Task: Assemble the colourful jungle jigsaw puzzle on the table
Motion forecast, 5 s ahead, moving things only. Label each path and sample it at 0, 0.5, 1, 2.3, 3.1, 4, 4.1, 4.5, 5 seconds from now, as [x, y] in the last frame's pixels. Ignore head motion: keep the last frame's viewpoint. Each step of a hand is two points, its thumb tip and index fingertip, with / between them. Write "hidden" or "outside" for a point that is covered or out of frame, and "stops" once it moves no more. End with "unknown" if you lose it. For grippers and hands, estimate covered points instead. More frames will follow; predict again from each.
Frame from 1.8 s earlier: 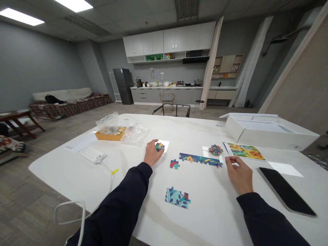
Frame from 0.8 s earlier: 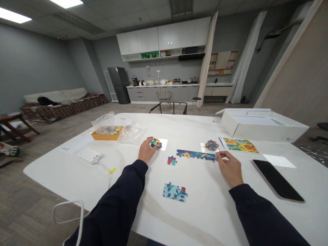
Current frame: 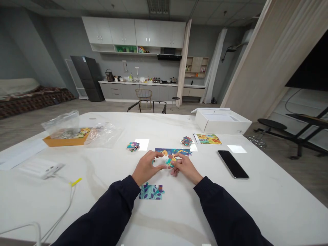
teal puzzle piece with yellow leaf: [171, 161] [168, 162] [168, 162] [176, 188] [165, 190] [168, 192] stops
left hand: [167, 167]/[163, 158] [166, 168]/[167, 160] [166, 168]/[164, 160] [152, 198]/[152, 182] [155, 193]/[154, 187] [156, 195]/[156, 188] [156, 194]/[156, 188] [155, 194]/[156, 188] [140, 150]/[139, 146]
right hand: [170, 160]/[173, 159] [168, 165]/[169, 159] [169, 168]/[169, 158] [177, 195]/[178, 181] [169, 198]/[170, 185] [168, 200]/[165, 190] [167, 199]/[166, 190] [168, 198]/[166, 187] [178, 167]/[177, 165]

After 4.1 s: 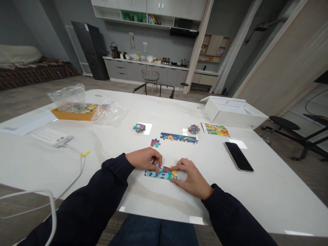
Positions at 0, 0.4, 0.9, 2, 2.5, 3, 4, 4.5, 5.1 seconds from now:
teal and purple puzzle piece: [139, 127] [139, 127] [140, 128] [167, 141] [184, 162] [182, 176] stops
purple puzzle piece with white rabbit: hidden hidden hidden [140, 127] [140, 127] [140, 127] [139, 127] [162, 140] [192, 174]
left hand: [161, 174]/[160, 169] [159, 174]/[161, 169] [147, 132]/[145, 128] [168, 147]/[165, 135] [173, 170]/[171, 163] [173, 178]/[172, 175] [139, 131]/[136, 123] [166, 145]/[163, 137] [180, 181]/[181, 176]
right hand: [171, 180]/[170, 172] [172, 179]/[171, 169] [184, 153]/[184, 150] [184, 147]/[181, 144] [181, 160]/[182, 157] [180, 173]/[181, 170] [184, 154]/[184, 155] [186, 151]/[183, 150] [192, 175]/[196, 171]

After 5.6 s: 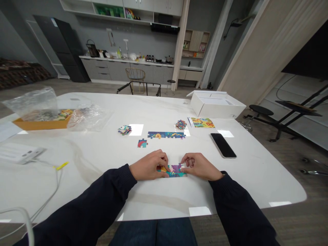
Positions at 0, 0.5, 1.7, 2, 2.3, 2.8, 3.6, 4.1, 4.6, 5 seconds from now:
turquoise and beige corner puzzle piece: [125, 129] [122, 129] [124, 129] [137, 127] [184, 149] [192, 168] [189, 168] [193, 171] stops
dark blue corner puzzle piece: hidden hidden hidden hidden [125, 129] [125, 129] [125, 129] [125, 129] [125, 129] [135, 129]
left hand: [169, 178]/[171, 174] [126, 132]/[121, 126] [125, 132]/[120, 128] [138, 134]/[132, 128] [182, 160]/[177, 153] [181, 179]/[182, 176] [181, 180]/[183, 177] [126, 130]/[122, 124] [125, 133]/[122, 128] [133, 135]/[133, 126]
right hand: [181, 171]/[183, 165] [183, 149]/[184, 151] [183, 150]/[184, 152] [183, 147]/[183, 148] [180, 153]/[182, 150] [189, 169]/[188, 165] [186, 167]/[186, 163] [191, 141]/[191, 142] stops

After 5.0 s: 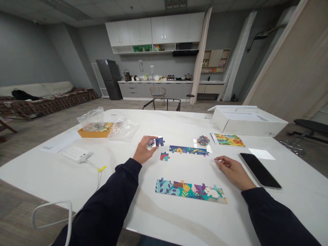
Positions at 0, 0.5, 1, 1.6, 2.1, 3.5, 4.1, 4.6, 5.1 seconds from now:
dark blue corner puzzle piece: [159, 142] [161, 164] [161, 164] [165, 151] [164, 151] [168, 149] stops
left hand: [157, 147]/[158, 140] [158, 169]/[160, 165] [158, 169]/[159, 168] [162, 153]/[165, 152] [164, 156]/[165, 151] [164, 151]/[167, 150] [163, 160]/[162, 153] [166, 158]/[166, 154] [165, 157]/[166, 154]

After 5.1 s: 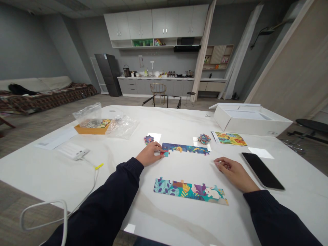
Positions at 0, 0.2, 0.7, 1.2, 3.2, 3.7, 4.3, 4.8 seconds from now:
left hand: [164, 155]/[166, 152] [164, 156]/[166, 152] [164, 155]/[166, 152] [163, 155]/[165, 153] [162, 158]/[170, 148] [163, 156]/[163, 145] [164, 155]/[164, 148] [164, 151]/[165, 151]

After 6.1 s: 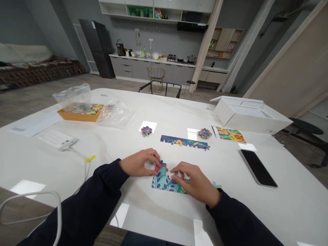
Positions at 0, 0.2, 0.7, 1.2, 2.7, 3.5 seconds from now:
navy puzzle piece with red accent: [147, 131] [147, 131] [147, 131] [147, 130] [163, 146] [163, 145]
left hand: [159, 174]/[163, 169] [159, 175]/[162, 172] [159, 169]/[161, 169] [148, 132]/[144, 127] [162, 149]/[163, 140] [162, 148]/[163, 143]
right hand: [175, 176]/[172, 175] [168, 180]/[165, 178] [168, 179]/[162, 177] [222, 148]/[219, 145] [217, 152]/[213, 148] [216, 152]/[213, 149]

